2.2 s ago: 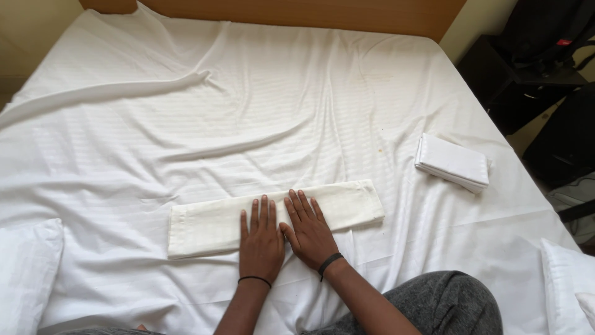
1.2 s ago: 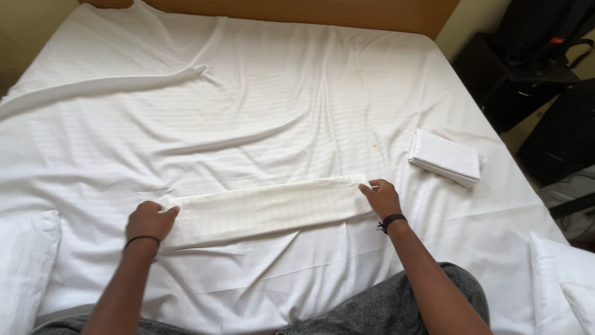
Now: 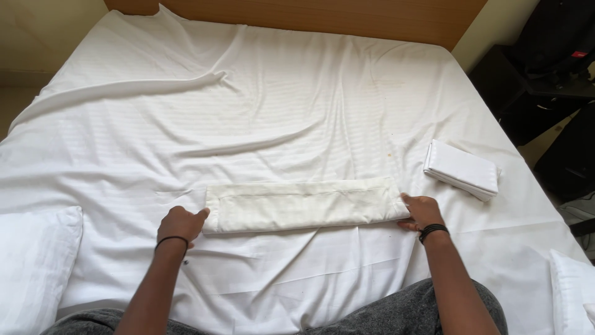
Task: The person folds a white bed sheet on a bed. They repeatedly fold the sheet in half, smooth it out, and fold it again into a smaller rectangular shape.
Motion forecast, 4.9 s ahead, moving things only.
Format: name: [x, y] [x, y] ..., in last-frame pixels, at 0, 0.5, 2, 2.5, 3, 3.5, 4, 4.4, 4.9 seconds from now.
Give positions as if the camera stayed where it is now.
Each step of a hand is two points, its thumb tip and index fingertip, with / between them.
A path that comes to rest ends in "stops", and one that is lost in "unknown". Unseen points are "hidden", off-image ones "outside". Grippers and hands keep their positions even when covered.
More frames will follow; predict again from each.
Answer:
off-white cloth sheet: [305, 206] [288, 216] [287, 224] [287, 224] [287, 224] [287, 224] [287, 224] [285, 226] [291, 183]
left hand: [208, 211]/[198, 232] [186, 223]/[180, 230] [261, 211]/[241, 187] [251, 216]/[225, 192] [291, 238]/[283, 209] [258, 226]/[244, 199] [188, 209]/[171, 206] [196, 222]/[191, 220] [180, 204]/[180, 196]
right hand: [403, 200]/[403, 202] [386, 214]/[387, 207] [298, 226]/[312, 196] [327, 214]/[349, 193] [295, 238]/[301, 212] [317, 217]/[336, 193] [394, 201]/[408, 193] [378, 207]/[377, 200] [394, 196]/[394, 191]

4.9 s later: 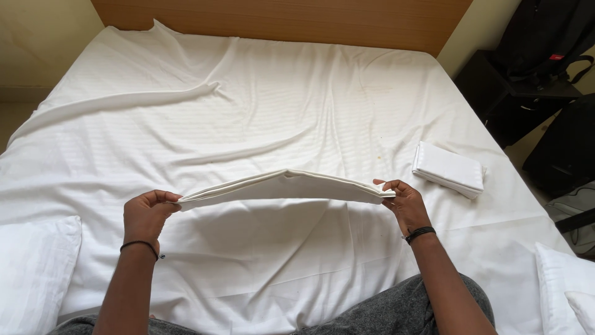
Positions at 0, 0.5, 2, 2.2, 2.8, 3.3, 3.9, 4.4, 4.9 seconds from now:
off-white cloth sheet: [286, 185] [282, 208] [284, 206] [286, 207] [282, 213] [276, 225] [281, 231] [284, 221] [293, 215]
left hand: [179, 209]/[179, 201] [182, 209]/[178, 194] [183, 205]/[186, 193] [190, 205]/[184, 190] [196, 239]/[206, 244] [183, 279]/[198, 287] [212, 262]/[192, 273] [178, 254]/[176, 261] [146, 175]/[157, 173]
right hand: [385, 196]/[385, 191] [376, 197]/[378, 190] [371, 198]/[368, 180] [370, 194]/[368, 188] [353, 208]/[362, 188] [350, 218]/[345, 201] [366, 246]/[372, 223] [404, 236]/[401, 238] [432, 163]/[423, 170]

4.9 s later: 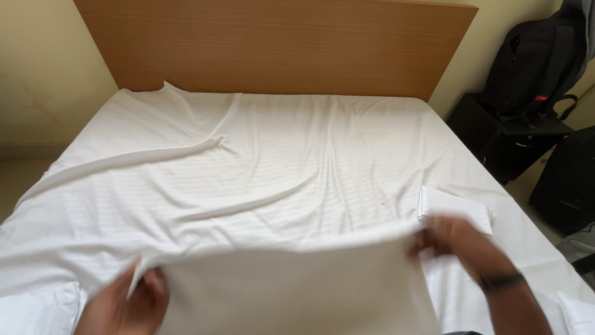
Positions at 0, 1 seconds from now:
off-white cloth sheet: [293, 293] [275, 235]
left hand: [137, 250]/[149, 247] [181, 327]/outside
right hand: [434, 219]/[425, 226] [415, 288]/[406, 287]

